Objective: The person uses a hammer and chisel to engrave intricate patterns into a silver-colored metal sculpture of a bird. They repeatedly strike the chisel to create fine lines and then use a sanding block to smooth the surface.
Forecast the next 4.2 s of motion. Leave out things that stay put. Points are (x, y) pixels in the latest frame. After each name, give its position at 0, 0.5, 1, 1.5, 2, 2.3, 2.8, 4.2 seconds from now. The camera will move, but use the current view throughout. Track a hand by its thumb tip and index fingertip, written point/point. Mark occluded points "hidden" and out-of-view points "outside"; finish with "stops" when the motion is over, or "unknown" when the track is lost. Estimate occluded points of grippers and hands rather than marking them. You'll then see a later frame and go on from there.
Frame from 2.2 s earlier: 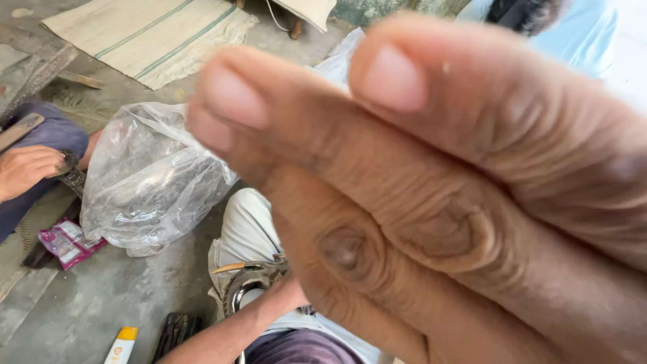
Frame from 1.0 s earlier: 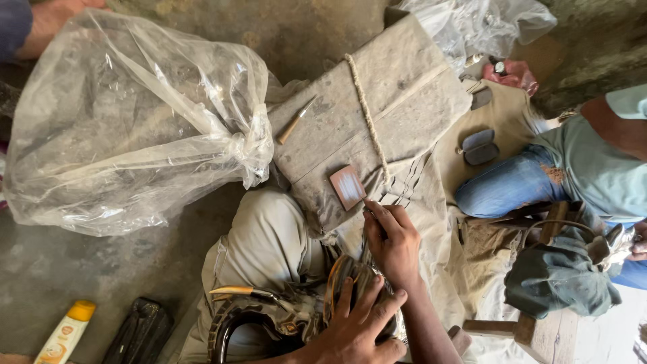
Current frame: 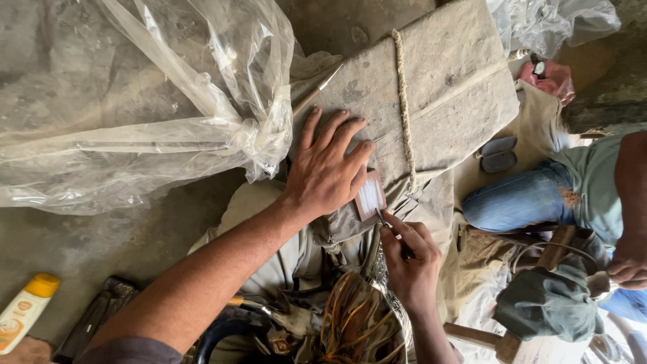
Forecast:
small engraving chisel: (393, 232) (388, 234) (390, 227) (385, 201) (390, 220) (389, 228) (385, 191) (385, 196)
right hand: (385, 232)/(388, 214) (381, 233)/(384, 219) (387, 220)/(388, 215) (379, 205)/(383, 201) (383, 205)/(386, 202) stops

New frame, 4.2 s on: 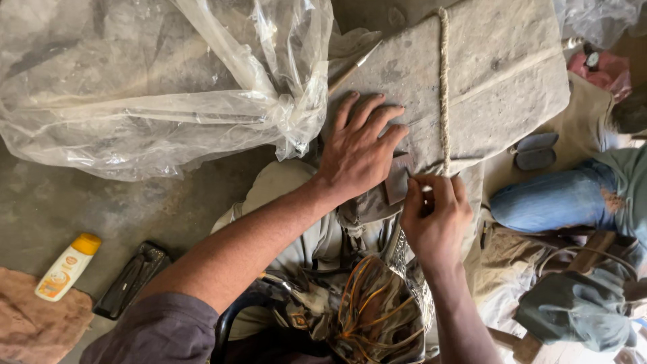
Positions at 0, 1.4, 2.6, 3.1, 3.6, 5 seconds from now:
engraved silver metal elephant sculpture: (354, 308) (354, 308) outside outside outside (441, 343)
small engraving chisel: (420, 185) (420, 211) hidden outside outside hidden
left hand: (391, 141)/(399, 130) (399, 146)/(399, 127) outside outside outside outside
right hand: (417, 192)/(422, 193) (414, 190)/(420, 189) outside outside outside outside

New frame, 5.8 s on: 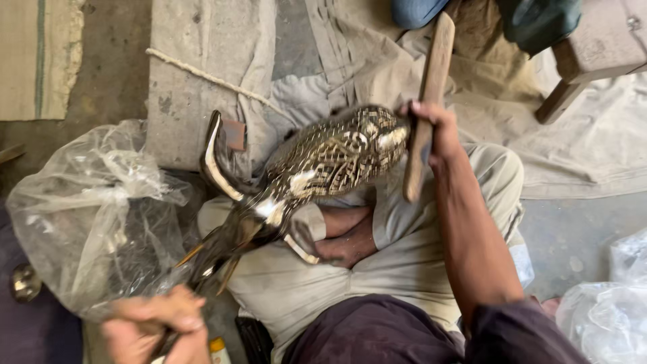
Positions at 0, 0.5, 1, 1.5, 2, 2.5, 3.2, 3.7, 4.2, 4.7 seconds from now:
engraved silver metal elephant sculpture: (288, 192) (280, 164) (274, 151) stops
small engraving chisel: (174, 329) (78, 192) (199, 288) (282, 139) (322, 102) (329, 103) (376, 105) (333, 100) (313, 124) (313, 118)
flat wooden mallet stick: (428, 107) (424, 132) (500, 193) (510, 194) (490, 106) (413, 6) (470, 89) (464, 118) (441, 48) (343, 4)
left hand: (103, 332)/(160, 309) (67, 206)/(107, 203) (213, 278)/(205, 274) (304, 146)/(286, 136) (345, 109)/(325, 108) (353, 111)/(334, 114) (376, 127)/(374, 105) (345, 113)/(340, 91) (328, 120)/(316, 114) (331, 119)/(323, 122)
right hand: (421, 106)/(405, 111) (408, 121)/(401, 134) (464, 204)/(479, 200) (471, 206)/(482, 204) (474, 175)/(521, 118) (447, 39)/(434, 4) (501, 118)/(489, 84) (482, 144)/(490, 113) (455, 97)/(476, 54) (401, 12)/outside

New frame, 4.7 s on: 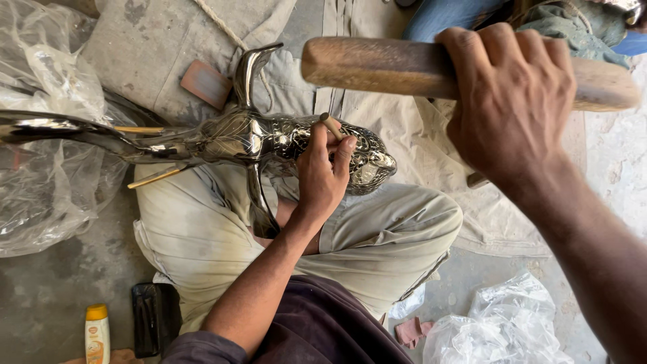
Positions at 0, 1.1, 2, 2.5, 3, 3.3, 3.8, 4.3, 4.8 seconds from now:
flat wooden mallet stick: (467, 73) (459, 63) (413, 68) (417, 66) (424, 63) (455, 81) (464, 75) (427, 75) (446, 64)
right hand: (474, 72)/(456, 42) (418, 61)/(399, 47) (428, 73)/(412, 47) (431, 88)/(421, 48) (424, 85)/(427, 56) (425, 69)/(421, 67) (425, 57)/(416, 53) (430, 72)/(416, 51) (443, 84)/(444, 60)

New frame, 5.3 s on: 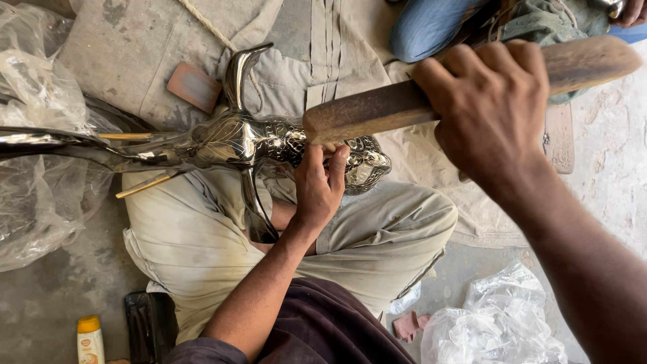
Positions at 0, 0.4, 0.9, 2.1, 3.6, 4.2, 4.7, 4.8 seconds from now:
small engraving chisel: (330, 148) (329, 143) (324, 144) (332, 155) (373, 120) (399, 148) (401, 153) (401, 154)
flat wooden mallet stick: (470, 91) (423, 85) (476, 90) (463, 160) (441, 246) (450, 243) (500, 204) (483, 206)
left hand: (344, 148)/(338, 146) (345, 150)/(339, 150) (343, 149)/(335, 151) (346, 157)/(342, 149) (376, 151)/(381, 115) (392, 165)/(404, 140) (391, 169)/(401, 149) (392, 171)/(401, 149)
right hand: (443, 81)/(436, 78) (428, 96)/(426, 75) (429, 74)/(431, 74) (461, 147)/(459, 148) (418, 252)/(433, 247) (426, 252)/(444, 237) (465, 221)/(505, 191) (464, 217)/(495, 190)

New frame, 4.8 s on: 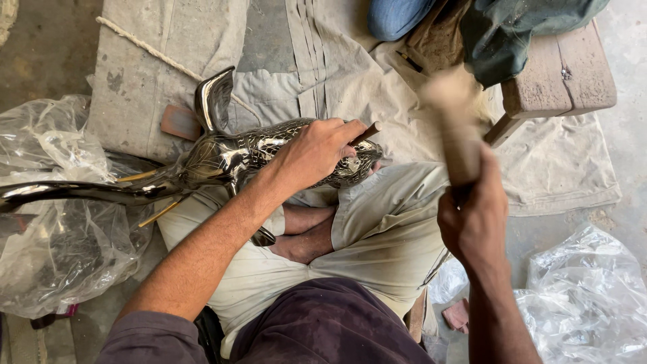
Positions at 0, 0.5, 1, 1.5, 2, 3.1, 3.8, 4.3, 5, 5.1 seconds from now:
small engraving chisel: (364, 135) (365, 133) (365, 133) (366, 134) (351, 122) (357, 131) (337, 142) (331, 149) (224, 159) (224, 156)
flat wooden mallet stick: (463, 167) (457, 171) (459, 173) (459, 179) (476, 181) (451, 168) (457, 165) (461, 152) (395, 214) (419, 190)
left hand: (359, 153)/(362, 131) (357, 154)/(360, 133) (358, 153)/(359, 132) (356, 152)/(362, 130) (349, 142)/(341, 127) (349, 150)/(354, 127) (345, 155)/(338, 138) (340, 160)/(333, 150) (255, 163)/(235, 150) (259, 163)/(238, 150)
right hand: (446, 182)/(470, 147) (454, 190)/(473, 154) (462, 186)/(466, 153) (454, 192)/(463, 159) (446, 203)/(467, 188) (439, 179)/(453, 153) (448, 181)/(462, 160) (449, 164)/(466, 143) (401, 207)/(392, 189) (414, 199)/(426, 182)

